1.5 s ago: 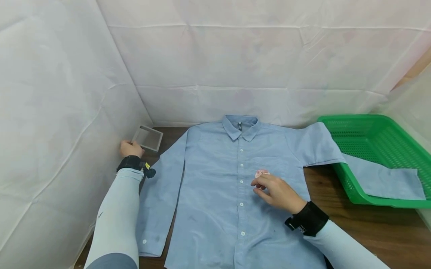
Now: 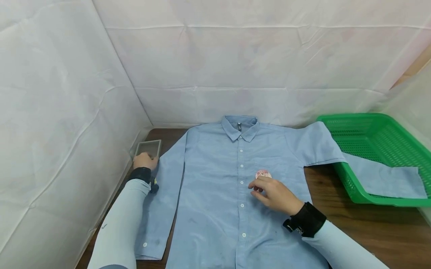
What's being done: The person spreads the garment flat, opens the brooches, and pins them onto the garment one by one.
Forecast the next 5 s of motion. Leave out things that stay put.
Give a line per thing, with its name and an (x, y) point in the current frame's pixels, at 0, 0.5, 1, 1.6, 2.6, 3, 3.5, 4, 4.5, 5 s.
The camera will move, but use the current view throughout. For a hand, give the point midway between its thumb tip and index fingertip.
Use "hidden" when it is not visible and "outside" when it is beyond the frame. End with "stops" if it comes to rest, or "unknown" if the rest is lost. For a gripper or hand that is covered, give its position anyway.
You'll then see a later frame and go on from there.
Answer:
left hand: (149, 157) (149, 160) (162, 155) (219, 186) (253, 186) stops
right hand: (250, 193) (251, 194) (261, 187) (267, 174) (267, 178) (267, 180) (267, 181) (273, 181) (274, 180) (275, 178)

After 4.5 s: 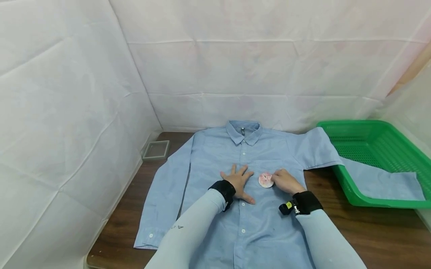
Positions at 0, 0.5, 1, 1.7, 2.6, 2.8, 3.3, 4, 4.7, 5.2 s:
round pink pin badge: (266, 180) (268, 177) (265, 166) (262, 166) (260, 171) (260, 171) (264, 173) (266, 174) (264, 172) (263, 171)
right hand: (273, 181) (274, 179) (270, 170) (267, 172) (267, 169) (266, 169) (267, 169) (268, 169) (268, 167) (267, 177)

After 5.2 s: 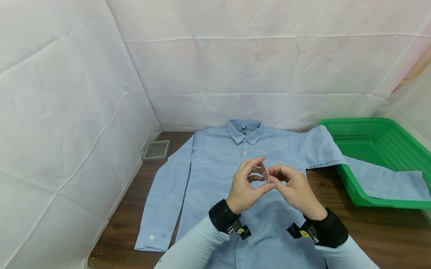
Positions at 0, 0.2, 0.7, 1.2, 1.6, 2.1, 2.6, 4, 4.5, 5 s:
round pink pin badge: (265, 173) (265, 172) (263, 169) (253, 155) (258, 150) (261, 146) (260, 146) (262, 148) (265, 149) (268, 150)
left hand: (268, 173) (268, 172) (265, 169) (256, 155) (263, 151) (266, 146) (263, 146) (266, 148) (268, 149) (271, 150)
right hand: (269, 178) (268, 178) (270, 175) (282, 157) (284, 149) (280, 146) (275, 150) (276, 147) (274, 155) (275, 154)

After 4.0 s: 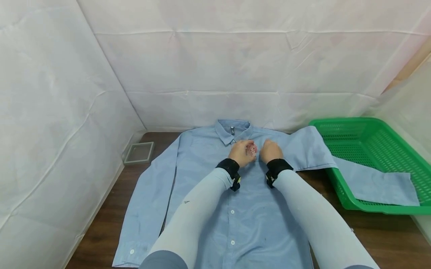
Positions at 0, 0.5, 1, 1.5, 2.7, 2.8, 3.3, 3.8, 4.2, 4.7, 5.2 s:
round pink pin badge: (251, 150) (254, 151) (257, 152) stops
left hand: (255, 150) (257, 151) (260, 152) stops

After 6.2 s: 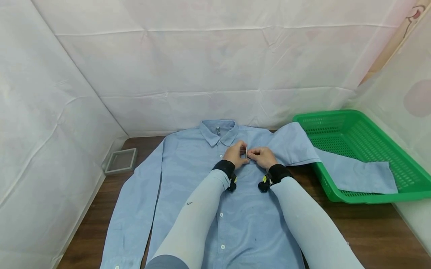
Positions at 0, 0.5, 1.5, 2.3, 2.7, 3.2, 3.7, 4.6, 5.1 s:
left hand: (248, 154) (248, 155) (217, 162) (213, 167) unknown
right hand: (247, 154) (248, 155) (257, 151) (258, 154) (259, 153) (261, 154) (259, 153) (275, 198) (287, 215)

